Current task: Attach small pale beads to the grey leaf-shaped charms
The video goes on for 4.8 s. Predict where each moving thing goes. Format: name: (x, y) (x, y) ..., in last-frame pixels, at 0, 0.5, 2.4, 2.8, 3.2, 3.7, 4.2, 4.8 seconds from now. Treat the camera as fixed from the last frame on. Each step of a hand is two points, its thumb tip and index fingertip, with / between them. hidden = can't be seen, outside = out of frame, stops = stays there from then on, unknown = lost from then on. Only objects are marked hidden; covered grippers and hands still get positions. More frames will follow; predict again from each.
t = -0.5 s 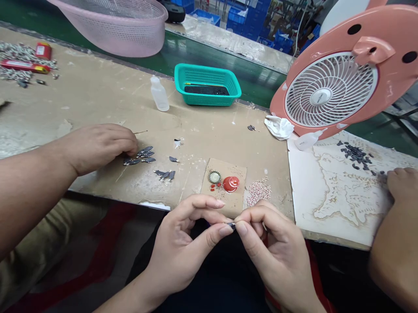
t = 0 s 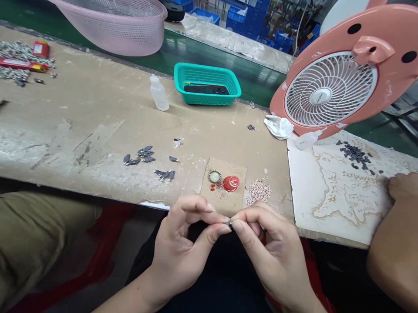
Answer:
grey leaf-shaped charm: (228, 223) (230, 219) hidden hidden hidden (121, 148) stops
grey leaf-shaped charm: (174, 158) (174, 158) (174, 158) (174, 158) (174, 158) (173, 167) (173, 178) (216, 207)
thin wooden pick: (233, 220) (235, 217) (274, 188) (272, 188) (269, 191) (236, 187) (232, 183) (249, 200)
left hand: (223, 226)/(211, 215) (228, 221)/(227, 213) unknown
right hand: (236, 221)/(234, 232) (239, 219)/(235, 227) (278, 193)/(274, 190) (279, 189)/(274, 191) (274, 194)/(272, 195) (242, 187)/(239, 192) (235, 184)/(237, 189) (255, 196)/(251, 203)

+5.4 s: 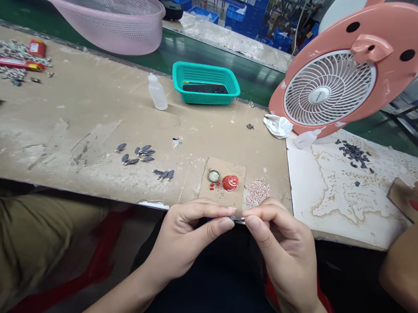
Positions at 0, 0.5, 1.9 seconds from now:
grey leaf-shaped charm: (236, 220) (232, 220) (213, 215)
thin wooden pick: (244, 218) (236, 219) (218, 215)
left hand: (232, 223)/(239, 216) (230, 224)/(235, 216) (212, 218)/(214, 210)
right hand: (248, 218)/(243, 222) (241, 221)/(236, 223) (224, 216)/(219, 217)

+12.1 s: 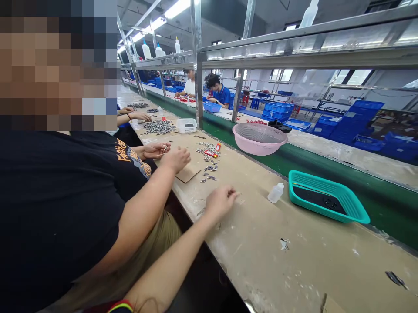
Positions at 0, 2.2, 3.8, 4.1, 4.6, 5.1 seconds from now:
left hand: (240, 199)/(237, 196) (275, 252)/(275, 253) unknown

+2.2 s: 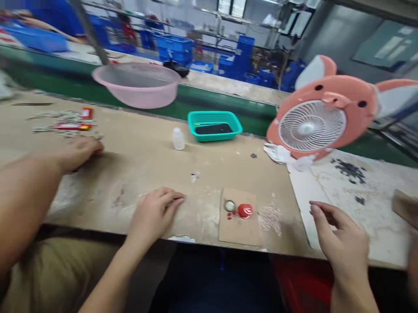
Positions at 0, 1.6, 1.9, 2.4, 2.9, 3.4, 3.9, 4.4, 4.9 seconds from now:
thin wooden pick: hidden hidden hidden hidden hidden (259, 243) (258, 236) (258, 209) (252, 209)
left hand: (183, 198)/(186, 198) (284, 264)/(276, 260) (226, 222)/(225, 227) (258, 248)/(254, 257) (265, 244)/(259, 254) (256, 237)/(254, 250) (234, 230)/(235, 235) (194, 205)/(192, 208) (195, 207)/(197, 203)

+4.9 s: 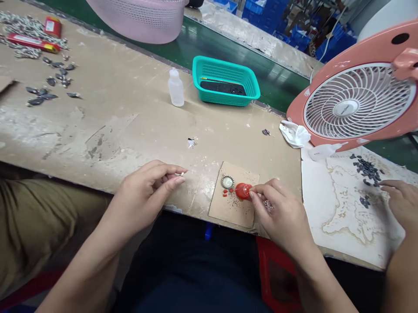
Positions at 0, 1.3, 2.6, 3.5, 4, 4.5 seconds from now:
grey leaf-shaped charm: (181, 175) (257, 245) (256, 252) (256, 241) stops
thin wooden pick: (249, 191) (262, 245) (261, 251) (263, 243) (259, 240) (258, 240)
left hand: (181, 178)/(185, 173) (263, 254)/(255, 247) (261, 258)/(262, 261) (260, 246)/(261, 245) stops
right hand: (254, 193)/(251, 194) (266, 246)/(264, 249) (266, 252)/(267, 257) (265, 246)/(267, 251) (260, 241)/(263, 242) (262, 243)/(262, 248)

